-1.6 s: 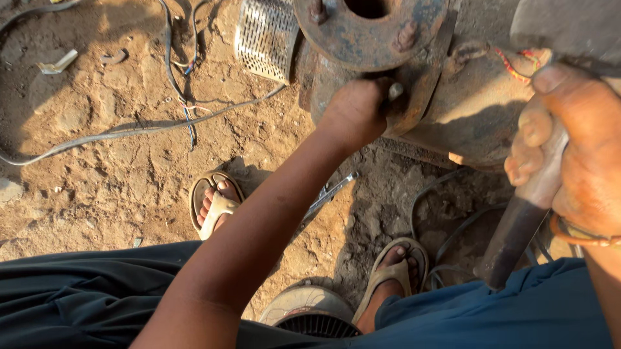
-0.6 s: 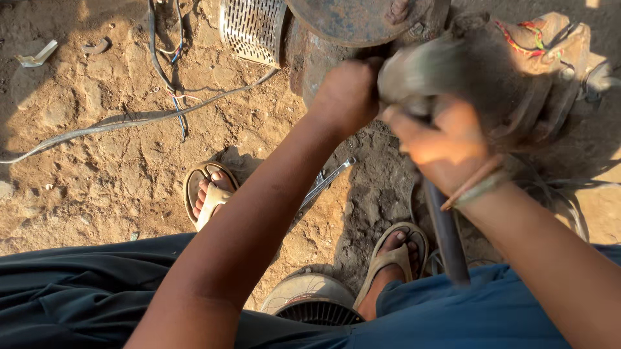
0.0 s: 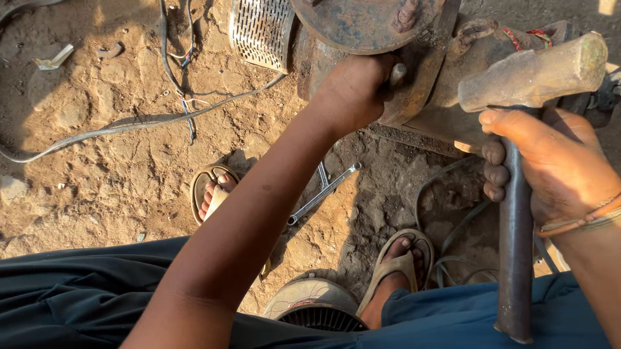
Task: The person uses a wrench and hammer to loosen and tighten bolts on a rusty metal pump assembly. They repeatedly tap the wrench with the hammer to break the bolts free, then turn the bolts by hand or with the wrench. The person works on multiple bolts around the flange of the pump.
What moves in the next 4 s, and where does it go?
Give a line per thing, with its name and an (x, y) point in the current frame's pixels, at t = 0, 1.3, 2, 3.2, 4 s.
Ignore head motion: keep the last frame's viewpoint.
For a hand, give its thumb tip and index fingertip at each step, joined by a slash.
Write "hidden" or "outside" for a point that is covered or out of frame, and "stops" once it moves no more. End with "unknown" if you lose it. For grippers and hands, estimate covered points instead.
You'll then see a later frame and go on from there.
short sledge hammer with dark metal handle: (517, 165) (529, 182) (479, 170) (396, 202) (423, 195)
steel chisel: (396, 75) (393, 78) (387, 113) (321, 137) (273, 196)
small open-end wrench: (323, 175) (323, 175) (323, 175) (323, 175) (336, 175)
left hand: (384, 94)/(392, 80) (382, 96)/(386, 85) (360, 133)/(376, 128) (313, 161)/(330, 146) (313, 163)/(344, 134)
right hand: (487, 117)/(491, 125) (499, 139)/(499, 143) (440, 134)/(446, 142) (390, 215)/(389, 201) (339, 187)/(336, 182)

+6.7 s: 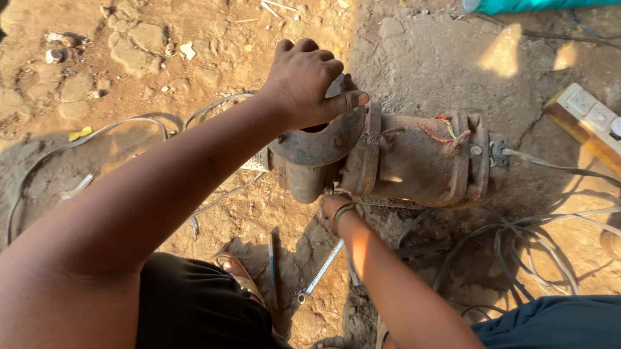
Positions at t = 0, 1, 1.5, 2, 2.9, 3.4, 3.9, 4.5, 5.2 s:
short sledge hammer with dark metal handle: (403, 253) (403, 253) (403, 253) (403, 253) (403, 253) (375, 254) (371, 264) (390, 227) (339, 244)
small open-end wrench: hidden (329, 204) (332, 206) (335, 206) (336, 203) (342, 214) (320, 208) (357, 212) (359, 214)
left hand: (362, 101)/(328, 84) (360, 84)/(330, 93) (365, 80)/(341, 84) (367, 84)/(343, 89) (370, 79)/(346, 80) (368, 75)/(352, 52) (331, 204)/(326, 224) (351, 194)/(357, 202) (353, 197)/(349, 202)
right hand: (338, 223)/(343, 221) (329, 211)/(327, 217) (326, 215)/(329, 217) (331, 213)/(333, 216) (335, 210)/(343, 206) (387, 263)/(382, 249) (376, 273)/(379, 264) (399, 223)/(407, 225) (367, 241)/(377, 242)

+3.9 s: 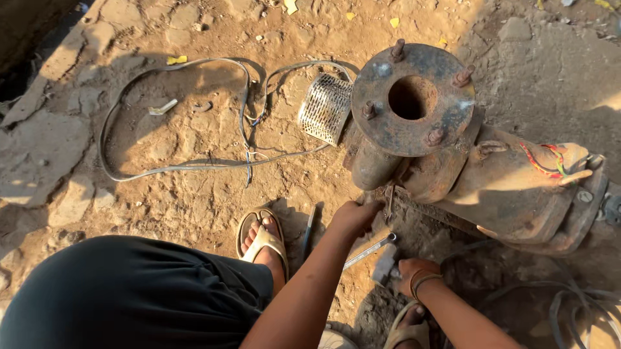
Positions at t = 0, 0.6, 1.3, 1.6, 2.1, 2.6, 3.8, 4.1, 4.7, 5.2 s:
short sledge hammer with dark metal handle: (408, 274) (461, 249) (402, 248) (445, 238) (458, 232) (450, 244) (406, 261) (374, 264) (384, 273) (406, 288)
small open-end wrench: (369, 201) (406, 217) (407, 221) (407, 222) (407, 222) (399, 221) (391, 226) (393, 212) (393, 221) (388, 226)
left hand: (387, 201)/(374, 219) (411, 198)/(414, 208) (412, 201)/(404, 205) (414, 202)/(411, 205) (412, 203)/(410, 211) (409, 206)/(407, 209) (404, 213)/(403, 210) (405, 213)/(406, 216) (408, 220)/(410, 221) (411, 214)/(406, 221)
right hand: (404, 284)/(410, 276) (457, 246)/(463, 250) (414, 251)/(424, 256) (445, 242)/(454, 244) (453, 233)/(464, 234) (444, 250)/(449, 250) (391, 277)/(402, 262) (374, 281)/(387, 267) (381, 289)/(395, 276) (400, 300)/(408, 282)

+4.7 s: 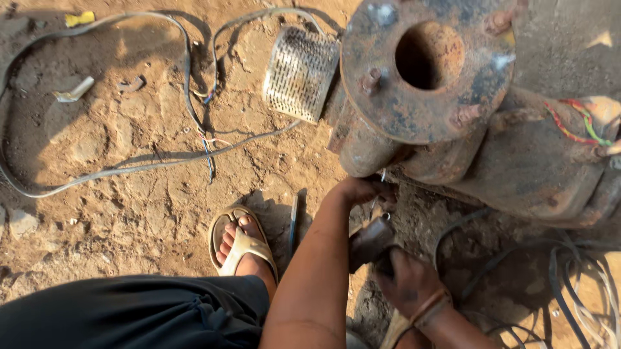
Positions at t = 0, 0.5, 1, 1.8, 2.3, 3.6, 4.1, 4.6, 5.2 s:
short sledge hammer with dark metal handle: (383, 260) (404, 266) (409, 250) (417, 228) (416, 229) (469, 254) stops
small open-end wrench: (379, 191) (375, 196) (374, 198) hidden hidden (367, 206) (385, 181) (383, 170) (377, 176)
left hand: (401, 195)/(403, 194) (404, 188)/(397, 194) (405, 189)/(397, 165) (402, 185)/(410, 155) (402, 184)/(414, 152) (369, 214)/(368, 215) (370, 228)/(358, 245) (279, 113)/(287, 112) (422, 16)/outside
right hand: (379, 272)/(391, 255) (396, 275)/(402, 255) (395, 264)/(396, 248) (398, 233)/(400, 229) (400, 234)/(396, 227) (388, 219)/(389, 223) (382, 191)/(382, 193) (382, 180)/(377, 178) (371, 184)/(373, 174)

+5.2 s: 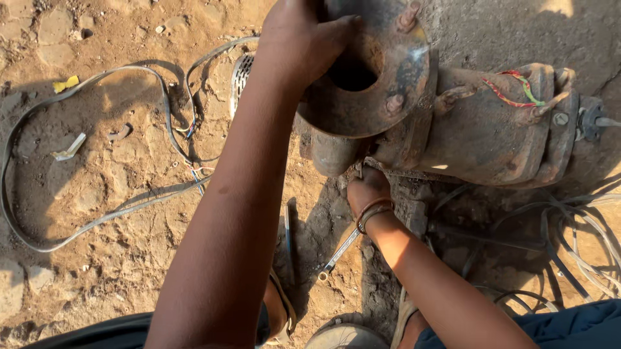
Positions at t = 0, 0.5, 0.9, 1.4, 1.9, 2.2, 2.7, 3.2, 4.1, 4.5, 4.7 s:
left hand: (353, 25)/(326, 6) (350, 2)/outside outside/(310, 23) (346, 3)/(314, 23) (350, 2)/(312, 21) (350, 3)/(315, 20) (350, 3)/(315, 28) (349, 3)/(312, 16) (350, 1)/(314, 1) unknown
right hand: (357, 182)/(357, 173) (350, 180)/(358, 170) (342, 194)/(361, 167) (353, 194)/(364, 178) (368, 185)/(370, 173) (362, 186)/(369, 192) (355, 187)/(355, 184) (342, 189)/(358, 169) (372, 190)/(378, 194) (344, 198)/(358, 184) (341, 197)/(360, 177)

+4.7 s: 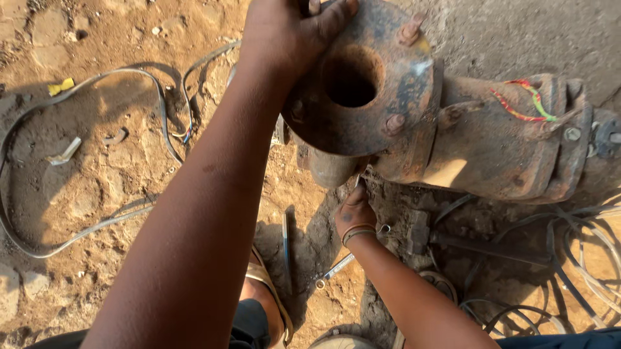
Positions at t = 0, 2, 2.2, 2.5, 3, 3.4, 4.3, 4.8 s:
small open-end wrench: (357, 184) (357, 230) (363, 197) (362, 187) (356, 178) (357, 183) (368, 186) (362, 177)
right hand: (342, 204)/(362, 183) (351, 242)/(358, 228) (361, 213)/(363, 216) (361, 202)/(366, 209) (348, 198)/(356, 196) (343, 201)/(356, 188) (368, 200)/(361, 211) (361, 185)/(362, 196)

